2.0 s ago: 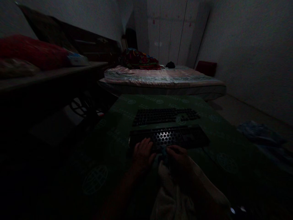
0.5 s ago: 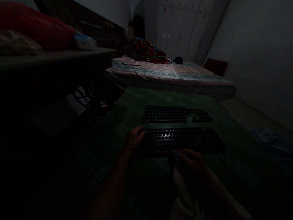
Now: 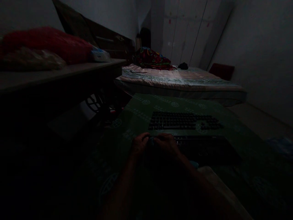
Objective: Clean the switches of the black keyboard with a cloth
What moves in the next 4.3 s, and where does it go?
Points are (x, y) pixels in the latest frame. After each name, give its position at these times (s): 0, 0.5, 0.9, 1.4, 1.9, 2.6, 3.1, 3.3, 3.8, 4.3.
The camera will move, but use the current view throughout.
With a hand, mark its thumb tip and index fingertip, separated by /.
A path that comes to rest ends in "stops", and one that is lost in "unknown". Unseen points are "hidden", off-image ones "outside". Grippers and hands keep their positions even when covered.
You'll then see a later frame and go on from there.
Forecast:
small blue cloth: (152, 141) (151, 146) (150, 149) (151, 143) (152, 150) hidden hidden hidden hidden hidden

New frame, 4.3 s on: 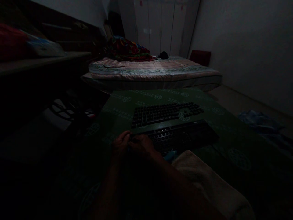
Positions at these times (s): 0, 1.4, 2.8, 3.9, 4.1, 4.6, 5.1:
small blue cloth: hidden hidden (136, 137) (155, 146) (154, 146) (154, 146) (153, 148)
left hand: (129, 135)/(131, 132) (129, 135)/(131, 133) (133, 138)/(131, 133) stops
right hand: (130, 143)/(129, 146) (130, 142)/(130, 145) (139, 138)/(139, 139) (157, 144)/(154, 144) (157, 144)/(153, 144) (156, 144)/(153, 145) (155, 147)/(152, 147)

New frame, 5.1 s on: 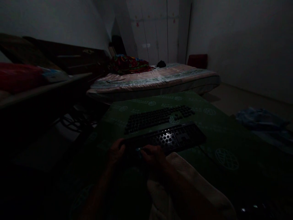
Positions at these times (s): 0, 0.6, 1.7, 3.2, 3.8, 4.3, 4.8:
left hand: (124, 145)/(126, 140) (124, 147)/(129, 141) (123, 147)/(128, 140) (140, 141)/(144, 137) (143, 141)/(146, 138) stops

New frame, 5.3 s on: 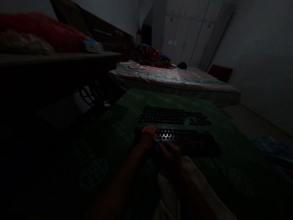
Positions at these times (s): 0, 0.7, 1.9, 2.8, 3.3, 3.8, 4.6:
small blue cloth: (157, 146) (157, 147) (154, 143) (174, 145) (179, 146) (174, 137) (180, 137)
black keyboard base without keycaps: (177, 142) (176, 143) (176, 144) (175, 144) (174, 146) (174, 146) (172, 145)
beige towel: (186, 189) (186, 189) (186, 189) (186, 189) (184, 194) (192, 197) (192, 191)
left hand: (156, 134)/(158, 133) (155, 136)/(157, 134) (156, 134)/(156, 133) (161, 138)/(160, 139) (176, 202)/(184, 180) (196, 199)/(201, 193) (161, 141)/(161, 135)
right hand: (160, 144)/(158, 146) (160, 145)/(157, 147) (155, 142)/(152, 141) (179, 133)/(177, 136) (185, 133)/(183, 136) (176, 126)/(176, 129) (182, 131)/(179, 133)

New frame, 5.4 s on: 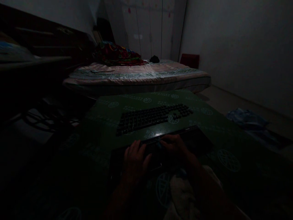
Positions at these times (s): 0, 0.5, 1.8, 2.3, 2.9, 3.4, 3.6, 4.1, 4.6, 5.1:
small blue cloth: (159, 145) (154, 148) (150, 149) (156, 145) (154, 146) (153, 147) (154, 149) (153, 150) (155, 149) (161, 146)
right hand: (161, 142)/(159, 145) (158, 147)/(156, 150) (156, 150)/(155, 151) (161, 147)/(160, 149) (160, 148)/(158, 149) (159, 152)/(157, 150) (162, 151)/(160, 150) (159, 152)/(156, 151) (162, 151)/(158, 149) (165, 149)/(163, 149)

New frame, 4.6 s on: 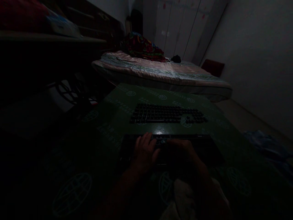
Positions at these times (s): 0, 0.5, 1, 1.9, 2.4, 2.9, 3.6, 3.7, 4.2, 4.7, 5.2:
small blue cloth: (163, 144) (170, 144) (165, 141) (165, 138) hidden hidden hidden (159, 147) (158, 147) (159, 149) (157, 150)
black keyboard base without keycaps: (172, 150) (171, 150) (172, 150) (171, 148) (176, 145) (175, 146) (176, 151) stops
left hand: (157, 149)/(157, 143) (156, 149)/(156, 142) (156, 147)/(156, 141) (154, 145)/(154, 139) (158, 143)/(159, 139) (158, 143)/(156, 140) (156, 145)/(157, 144) (156, 143)/(156, 143) (155, 141)/(155, 142) (155, 142)/(155, 142) (154, 140)/(154, 142)

